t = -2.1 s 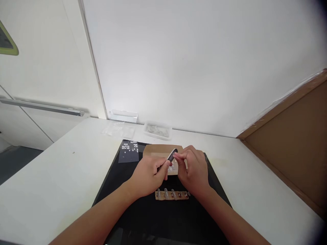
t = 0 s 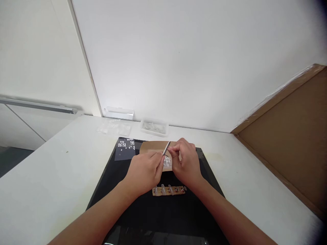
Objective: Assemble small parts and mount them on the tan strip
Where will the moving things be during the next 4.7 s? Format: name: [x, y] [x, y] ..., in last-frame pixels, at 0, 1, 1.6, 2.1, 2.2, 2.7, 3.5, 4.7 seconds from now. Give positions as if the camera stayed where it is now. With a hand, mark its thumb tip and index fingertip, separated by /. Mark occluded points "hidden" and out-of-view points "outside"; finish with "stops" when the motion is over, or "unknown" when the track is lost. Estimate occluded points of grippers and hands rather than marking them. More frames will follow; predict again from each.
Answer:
clear artificial nail tip: [168, 149] [173, 148] [175, 148] [175, 147] [174, 148] [176, 147] [175, 148] [168, 152]
left hand: [163, 158]/[161, 165] [165, 156]/[165, 163] [162, 153]/[161, 159] [164, 155]/[167, 153] [165, 157]/[169, 148] [169, 157]/[176, 157] [165, 160]/[166, 164] [161, 156]/[164, 151]
right hand: [171, 149]/[173, 156] [176, 148]/[176, 152] [177, 148]/[178, 148] [177, 147]/[176, 149] [176, 148]/[177, 152] [177, 149]/[177, 153] [174, 150]/[176, 155] [170, 151]/[171, 155]

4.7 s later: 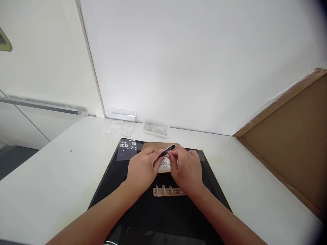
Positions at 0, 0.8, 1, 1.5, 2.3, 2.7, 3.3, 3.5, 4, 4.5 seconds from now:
black nail file: [165, 152] [164, 152] [164, 152] [163, 153] [157, 148] [142, 144] [129, 158] stops
clear artificial nail tip: [169, 152] [167, 150] [165, 154] [166, 152] [167, 152] [174, 150] [170, 155] [171, 157] [172, 160] [173, 162]
left hand: [162, 156]/[165, 152] [161, 156]/[163, 153] [161, 157]/[163, 153] [160, 157]/[163, 153] [154, 152]/[156, 145] [141, 149]/[139, 145] [169, 155]/[173, 156] [171, 156]/[174, 157] [172, 158]/[169, 155] [174, 161]/[170, 159]
right hand: [171, 152]/[172, 156] [168, 151]/[169, 156] [168, 151]/[169, 156] [167, 153]/[168, 158] [168, 152]/[170, 157] [176, 149]/[177, 153] [173, 155]/[172, 157] [174, 158]/[174, 160] [174, 161]/[177, 167] [170, 168]/[174, 163]

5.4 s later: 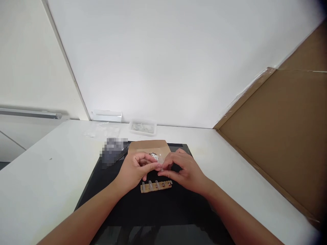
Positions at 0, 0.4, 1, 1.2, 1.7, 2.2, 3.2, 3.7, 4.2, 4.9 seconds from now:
clear artificial nail tip: [160, 168] [162, 167] [164, 175] [167, 181] [165, 183] stops
left hand: [161, 163]/[156, 164] [162, 166]/[158, 165] [161, 170]/[159, 171] [155, 165]/[156, 166] [149, 159]/[156, 156] [151, 159]/[155, 152] [151, 160]/[154, 156] [151, 160]/[153, 157] stops
right hand: [159, 173]/[164, 170] [159, 171]/[164, 166] [162, 184]/[166, 174] [166, 193]/[169, 177] [164, 195]/[168, 180] [163, 193]/[167, 180] [165, 192]/[167, 180] [169, 191]/[172, 185] [167, 186]/[167, 188] [168, 185]/[169, 189]

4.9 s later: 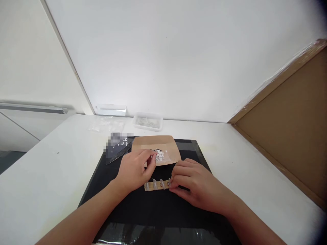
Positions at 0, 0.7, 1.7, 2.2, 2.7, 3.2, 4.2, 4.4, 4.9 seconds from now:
left hand: [154, 157]/[156, 155] [151, 152]/[153, 150] [143, 149]/[143, 152] [128, 145]/[123, 120] [129, 140]/[111, 119] [131, 141]/[122, 122] [131, 143]/[125, 123] [131, 144]/[126, 124] [131, 144]/[130, 124]
right hand: [173, 185]/[174, 189] [176, 176]/[176, 176] [186, 154]/[185, 161] [178, 146]/[174, 139] [156, 123]/[156, 121] [153, 122]/[155, 119] [152, 122]/[153, 119] [152, 120]/[153, 118] [154, 119]/[155, 117]

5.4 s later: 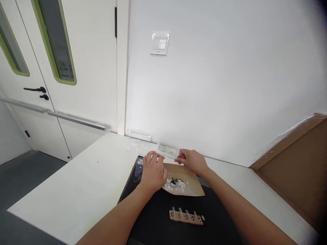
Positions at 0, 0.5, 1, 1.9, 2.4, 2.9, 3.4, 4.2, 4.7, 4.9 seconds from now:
black nail file: [138, 180] [138, 180] [138, 180] [148, 170] [148, 171] [148, 169] [152, 163] [180, 173] [180, 175] [182, 175]
clear artificial nail tip: [176, 160] [187, 185] [189, 186] [192, 177] [190, 179] [189, 179] [190, 179] [195, 177] [200, 173] [202, 173]
left hand: [162, 168]/[166, 159] [186, 188]/[192, 184] [190, 186]/[189, 186] [153, 175]/[152, 172] [151, 174]/[149, 173] [148, 172]/[147, 176] [150, 163]/[151, 165] [176, 172]/[175, 176] [181, 174]/[177, 177] [182, 175]/[177, 180]
right hand: [176, 159]/[180, 161] [188, 184]/[188, 188] [191, 185]/[187, 184] [196, 179]/[191, 177] [194, 182]/[190, 180] [193, 183]/[189, 181] [195, 181]/[191, 181] [197, 178]/[196, 182] [202, 175]/[200, 174] [203, 176]/[202, 173]

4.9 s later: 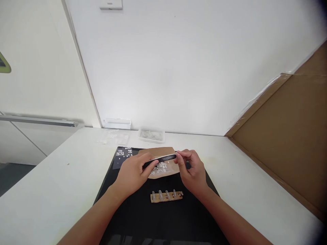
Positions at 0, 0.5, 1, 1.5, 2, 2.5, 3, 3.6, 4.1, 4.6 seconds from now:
clear artificial nail tip: [177, 154] [172, 156] [168, 157] [165, 158] [165, 155] [165, 154] [163, 158] [164, 156] [166, 153] [166, 152]
left hand: [156, 161]/[153, 166] [158, 164]/[164, 161] [160, 161]/[160, 175] [159, 162]/[162, 171] [158, 161]/[158, 172] stops
right hand: [178, 156]/[177, 154] [174, 158]/[172, 157] [171, 157]/[170, 159] [167, 158]/[167, 163] [167, 156]/[167, 160] [167, 156]/[167, 161] [167, 157]/[166, 162] [166, 155]/[166, 161] stops

